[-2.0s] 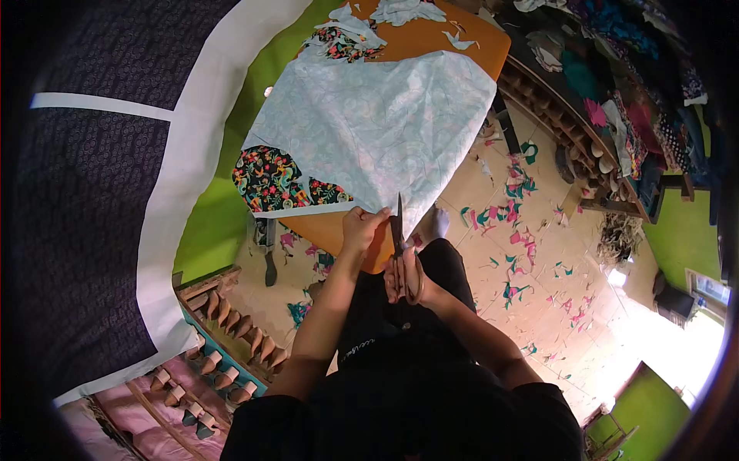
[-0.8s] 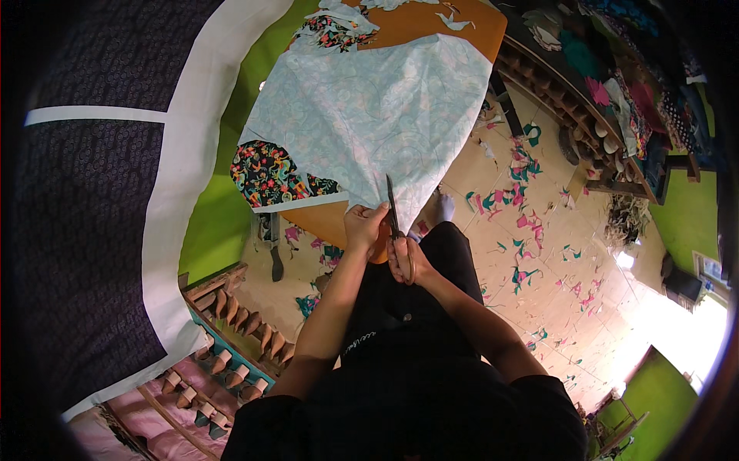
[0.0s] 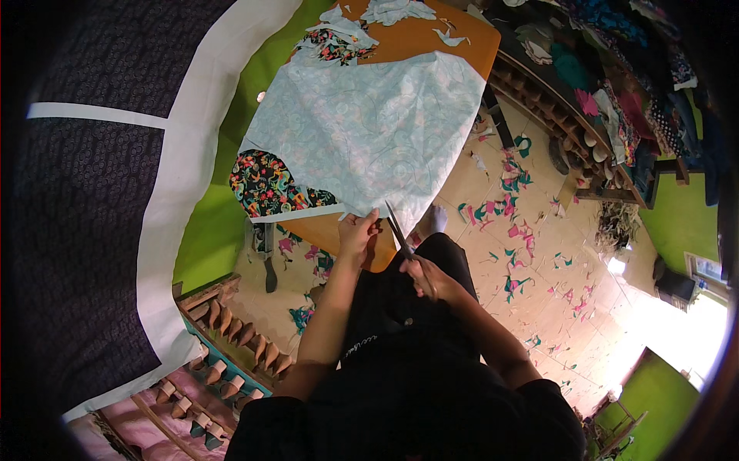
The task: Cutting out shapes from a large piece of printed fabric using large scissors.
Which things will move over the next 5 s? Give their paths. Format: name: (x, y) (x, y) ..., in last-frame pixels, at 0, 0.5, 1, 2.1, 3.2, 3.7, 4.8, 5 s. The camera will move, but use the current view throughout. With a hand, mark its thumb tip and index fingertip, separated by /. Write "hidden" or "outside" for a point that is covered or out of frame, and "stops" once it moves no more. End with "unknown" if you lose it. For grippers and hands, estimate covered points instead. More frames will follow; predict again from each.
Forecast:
large metal scissors: (405, 247) (457, 228) (400, 114) (363, 86) (431, 109) (425, 75) (423, 45) (432, 44)
large printed fabric with pale blue back: (365, 131) (351, 143) (345, 143) (353, 146) (348, 141) (357, 132) (386, 96) (386, 104)
left hand: (376, 209)/(367, 218) (355, 209)/(332, 206) (335, 196)/(327, 193) (422, 181)/(410, 176) (318, 220)/(296, 230) (348, 195)/(339, 196) (371, 173)/(357, 180) (445, 168)/(445, 173)
right hand: (408, 262)/(406, 275) (470, 240)/(477, 254) (397, 144)/(417, 116) (381, 109)/(374, 82) (437, 127)/(434, 95) (426, 89)/(438, 66) (431, 55)/(437, 46) (440, 56)/(441, 43)

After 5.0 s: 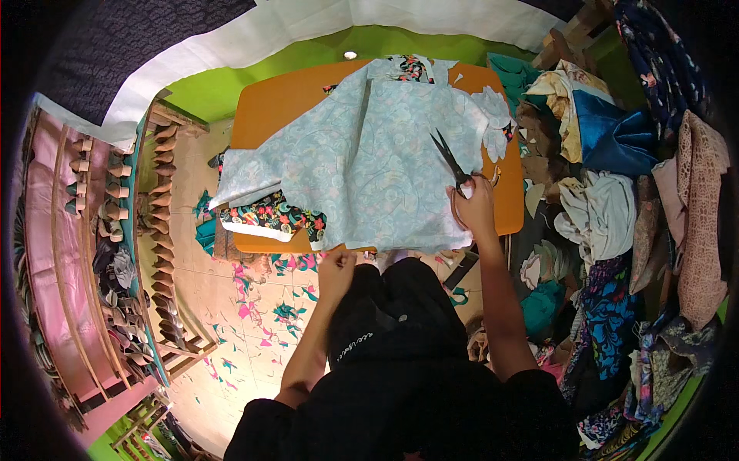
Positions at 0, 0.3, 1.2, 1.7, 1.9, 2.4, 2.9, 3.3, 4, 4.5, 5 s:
large metal scissors: (460, 176) (466, 209) (369, 285) (370, 259) (370, 259) (370, 256) (369, 256) (368, 256) (364, 255) (362, 256) (351, 254)
left hand: (348, 252)/(347, 254) (346, 246)/(342, 247) (353, 228)/(347, 224) (363, 241)/(347, 223) (365, 240)/(347, 222) (367, 243)/(348, 226) (365, 245)/(346, 227) (364, 233)/(355, 227) (361, 241)/(353, 231) (372, 233)/(371, 222) (363, 231)/(360, 223)
right hand: (451, 190)/(467, 184) (452, 224)/(471, 216) (371, 293)/(359, 300) (371, 268)/(356, 272) (371, 268)/(355, 273) (375, 265)/(355, 272) (370, 264)/(357, 272) (363, 265)/(353, 272) (365, 265)/(348, 271) (353, 261)/(343, 268) (344, 264)/(331, 266)

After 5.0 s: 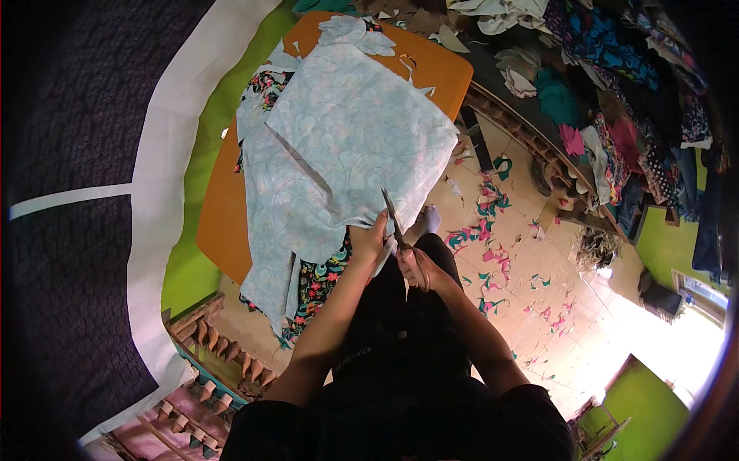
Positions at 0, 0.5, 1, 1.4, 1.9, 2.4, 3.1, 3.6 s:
large metal scissors: (400, 237) (400, 236) (400, 234) (399, 236) (394, 231) (394, 230) (396, 227) (394, 224)
right hand: (405, 249)/(400, 262) (404, 245)/(397, 262) (402, 241)/(399, 261) (407, 234)/(395, 258) (399, 236)/(391, 257) (398, 233)/(392, 255) (402, 228)/(389, 250) (412, 223)/(394, 250)

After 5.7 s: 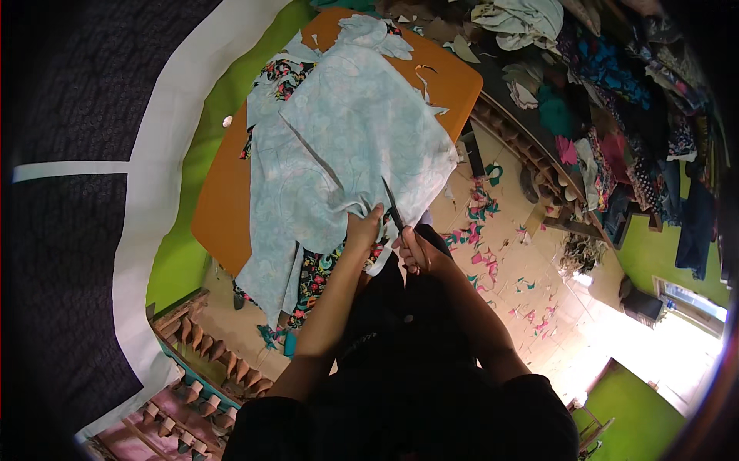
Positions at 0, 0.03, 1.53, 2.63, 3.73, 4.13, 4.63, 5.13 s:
large metal scissors: (397, 220) (398, 220) (455, 195) (400, 222) (401, 216) (399, 218) (399, 227) (399, 232)
large printed fabric with pale blue back: (339, 159) (340, 158) (335, 165) (336, 164) (347, 161) (331, 187) (326, 192) (328, 193)
left hand: (384, 204)/(367, 198) (383, 203)/(367, 197) (360, 202)/(362, 203) (384, 214)/(382, 221) (331, 174)/(316, 141) (322, 217)/(287, 200) (389, 232)/(389, 217) (392, 229)/(394, 224)
right hand: (407, 224)/(397, 247) (409, 225)/(399, 250) (468, 182)/(464, 218) (413, 220)/(381, 251) (405, 225)/(378, 244) (401, 223)/(382, 246) (404, 233)/(386, 255) (407, 234)/(386, 251)

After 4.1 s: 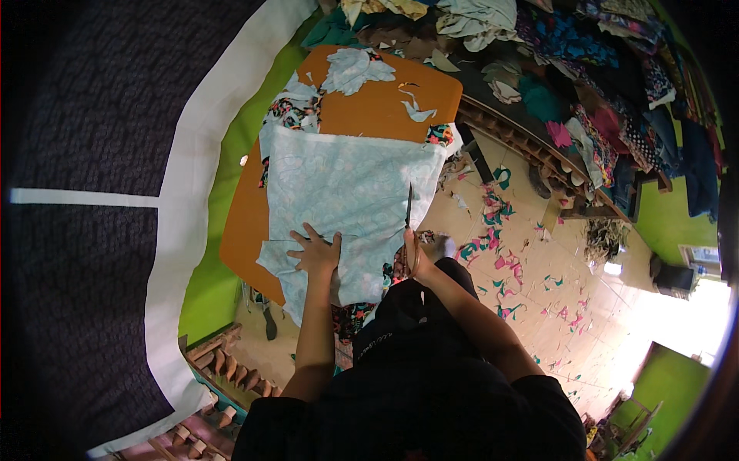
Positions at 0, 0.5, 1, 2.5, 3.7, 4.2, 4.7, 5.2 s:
large metal scissors: (408, 225) (408, 232) (409, 236) (403, 239) (417, 231) (414, 238) (413, 231) (413, 227)
left hand: (339, 234)/(306, 223) (399, 237)/(397, 223) (401, 233)/(402, 228) (396, 226)/(393, 220) (406, 220)/(407, 215) (405, 218)/(406, 212) (401, 227)/(408, 221) (401, 227)/(408, 220)
right hand: (408, 227)/(397, 253) (413, 235)/(401, 261) (416, 236)/(400, 257) (415, 235)/(392, 260) (434, 226)/(404, 258) (431, 228)/(397, 262) (427, 226)/(398, 257) (425, 223)/(398, 250)

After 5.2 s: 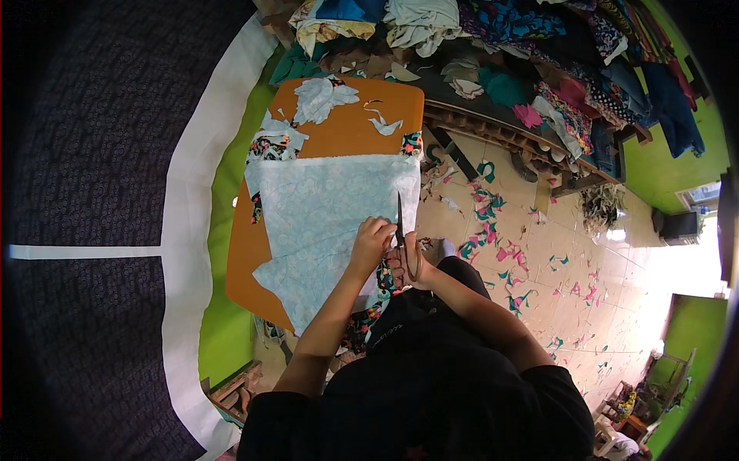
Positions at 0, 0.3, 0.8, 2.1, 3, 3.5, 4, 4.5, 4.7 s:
right hand: (411, 228)/(391, 258) (409, 231)/(393, 258) (406, 230)/(393, 257) (410, 233)/(405, 261) (411, 239)/(413, 262) (409, 237)/(411, 260) (406, 236)/(409, 260) (410, 223)/(399, 255) (408, 223)/(399, 254)

